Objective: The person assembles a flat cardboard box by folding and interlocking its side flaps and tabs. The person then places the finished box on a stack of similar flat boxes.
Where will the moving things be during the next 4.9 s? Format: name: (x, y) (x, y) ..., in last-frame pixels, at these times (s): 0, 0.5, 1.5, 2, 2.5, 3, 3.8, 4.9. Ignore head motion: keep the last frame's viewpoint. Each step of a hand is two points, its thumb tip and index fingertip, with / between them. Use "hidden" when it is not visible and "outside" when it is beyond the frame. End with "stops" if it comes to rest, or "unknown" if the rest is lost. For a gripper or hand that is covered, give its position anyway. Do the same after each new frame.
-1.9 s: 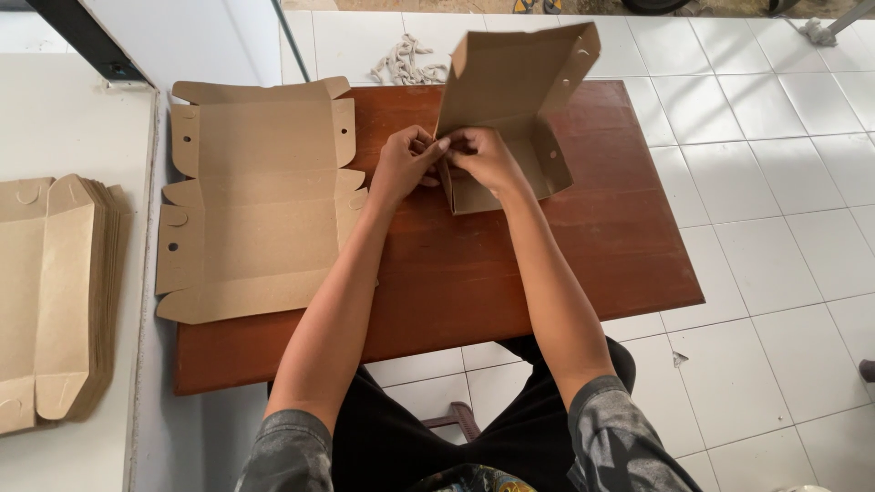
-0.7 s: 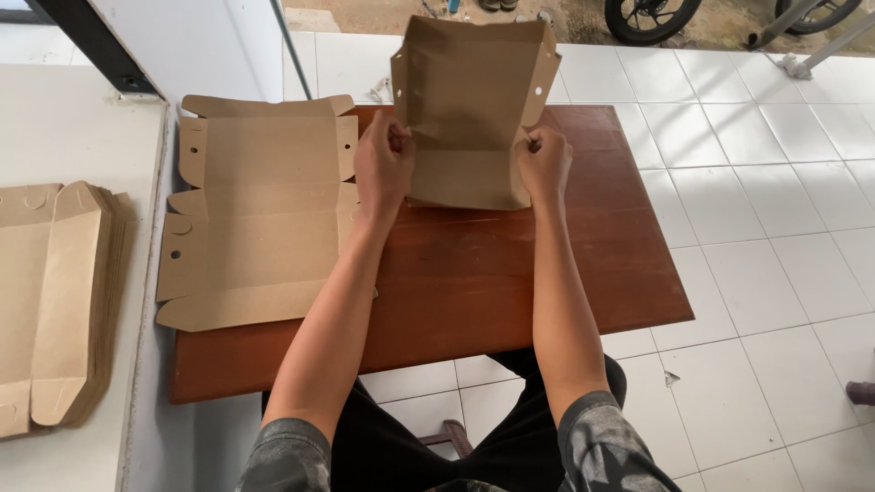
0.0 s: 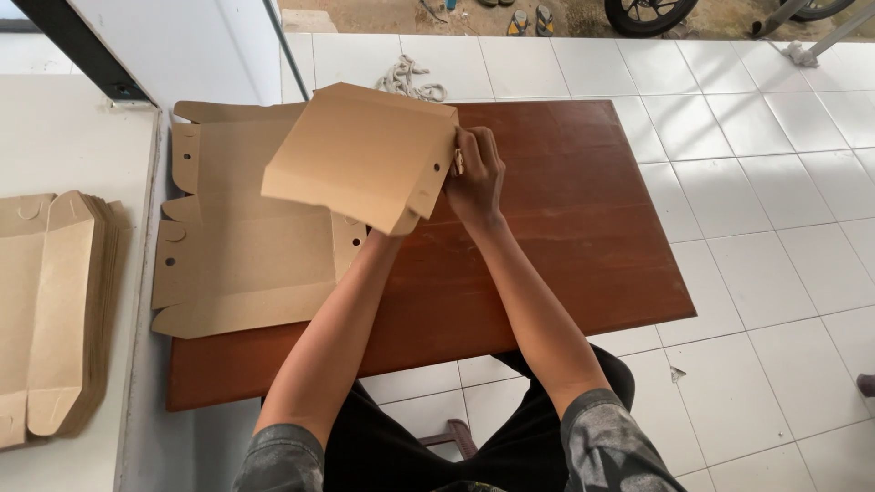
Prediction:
brown cardboard box: (366, 157) (359, 150) (354, 135) (372, 131) (389, 124) (391, 113) (392, 115) (389, 105)
left hand: (457, 159)/(433, 132) (426, 153)/(417, 132) (315, 200)/(337, 186) (402, 146)/(426, 135) (405, 143)/(439, 126) (410, 124)/(403, 111) (428, 132)/(431, 120) (416, 125)/(420, 114)
right hand: (450, 142)/(451, 134) (458, 132)/(449, 126) (442, 128)/(444, 136) (446, 134)/(460, 142) (444, 134)/(467, 101) (421, 172)/(439, 160) (444, 133)/(449, 131) (448, 136)/(458, 123)

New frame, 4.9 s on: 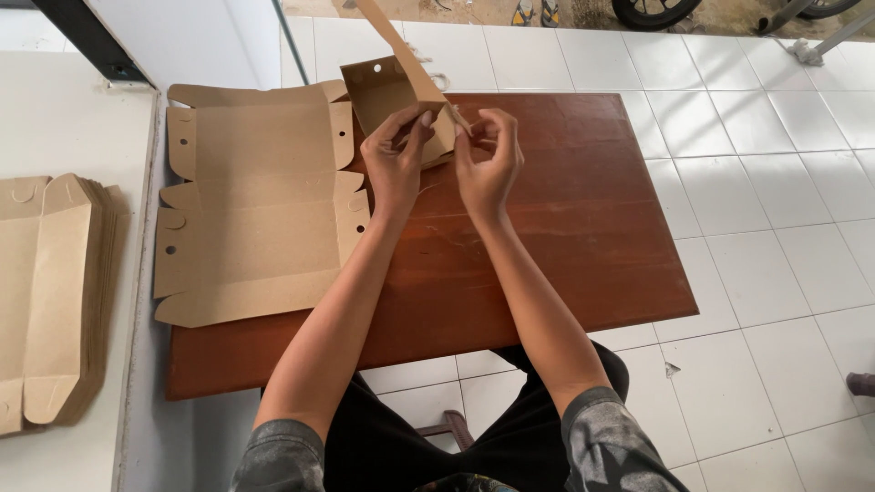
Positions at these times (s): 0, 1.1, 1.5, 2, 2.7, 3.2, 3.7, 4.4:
brown cardboard box: (401, 93) (402, 94) (403, 91) (402, 89) (416, 96) (472, 121) (480, 143) (534, 155)
left hand: (429, 114)/(433, 103) (430, 114)/(449, 130) (437, 114)/(442, 113) (440, 116)/(442, 112) (450, 125)/(460, 120) (409, 113)/(402, 87) (404, 116)/(410, 98) (449, 135)/(467, 116)
right hand: (460, 127)/(471, 113) (446, 134)/(458, 110) (460, 137)/(456, 124) (452, 130)/(451, 119) (453, 125)/(487, 104) (545, 106)/(570, 77) (569, 104)/(618, 74) (478, 126)/(477, 110)

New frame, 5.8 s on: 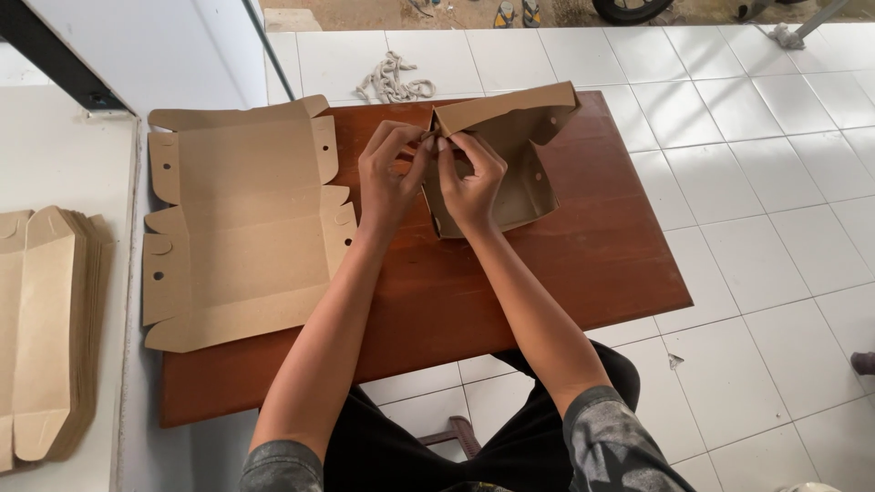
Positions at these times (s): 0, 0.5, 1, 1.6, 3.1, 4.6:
brown cardboard box: (502, 159) (493, 156) (495, 145) (439, 125) (442, 135) (477, 140)
left hand: (429, 136)/(431, 133) (425, 140)/(425, 147) (450, 152)/(426, 142) (364, 113)/(360, 103) (359, 141)/(354, 115) (465, 179)/(449, 133)
right hand: (443, 134)/(435, 139) (436, 137)/(430, 147) (435, 149)/(432, 152) (536, 100)/(539, 89) (513, 134)/(532, 121) (505, 115)/(516, 90)

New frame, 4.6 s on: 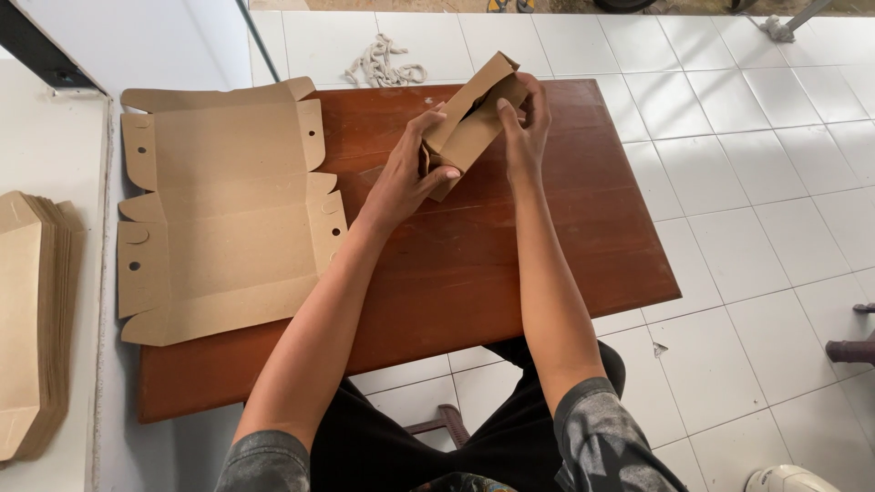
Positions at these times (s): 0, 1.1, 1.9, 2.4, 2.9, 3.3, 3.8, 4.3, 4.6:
brown cardboard box: (472, 126) (459, 135) (471, 125) (472, 126) (469, 124) (472, 120) (488, 111) (475, 108) (469, 108)
left hand: (459, 167)/(444, 119) (427, 135)/(423, 113) (410, 122)/(425, 105) (428, 135)/(432, 116) (429, 139)/(429, 121) (431, 136)/(428, 117) (427, 132)/(426, 118) (413, 126)/(399, 112) (410, 124)/(394, 115)
right hand: (501, 100)/(512, 74) (493, 103)/(510, 69) (445, 129)/(438, 120) (440, 123)/(436, 130) (440, 125)/(435, 133) (436, 124)/(431, 91) (450, 124)/(432, 119) (434, 126)/(435, 105) (428, 119)/(439, 113)

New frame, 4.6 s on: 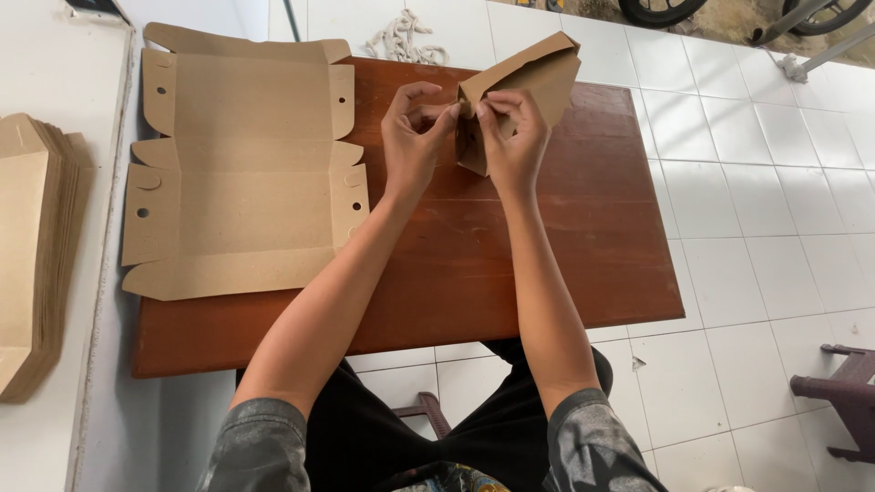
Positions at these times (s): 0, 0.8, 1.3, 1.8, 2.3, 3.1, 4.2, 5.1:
brown cardboard box: (520, 98) (513, 92) (507, 90) (489, 87) (499, 94) (472, 85) (459, 95) (461, 92)
left hand: (458, 107)/(440, 94) (473, 119)/(462, 106) (477, 122)/(463, 114) (456, 107)/(451, 85) (455, 108)/(460, 93) (433, 110)/(431, 101) (413, 137)/(453, 123) (410, 136)/(452, 120)
right hand: (475, 103)/(487, 99) (486, 104)/(477, 104) (480, 111)/(472, 112) (463, 127)/(456, 101) (467, 137)/(502, 66) (508, 112)/(519, 69) (488, 157)/(487, 87) (481, 156)/(483, 94)

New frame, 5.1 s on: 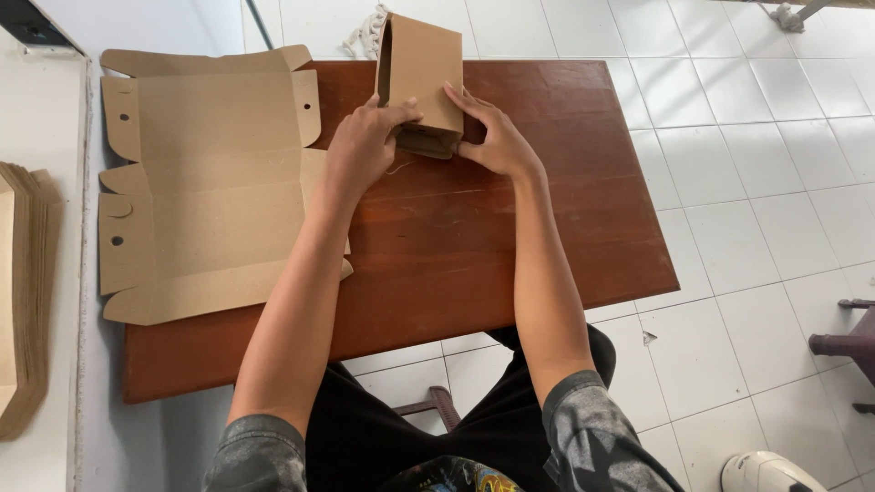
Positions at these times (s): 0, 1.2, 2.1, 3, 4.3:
brown cardboard box: (421, 85) (418, 77) (452, 83) (438, 82) (435, 97)
left hand: (375, 135)/(416, 114) (404, 116)/(372, 50) (425, 104)/(385, 57) (366, 80)/(348, 43) (344, 74)/(354, 32)
right hand: (450, 147)/(444, 84) (449, 123)/(471, 45) (506, 82)/(497, 66) (492, 86)/(507, 90) (496, 100)/(482, 71)

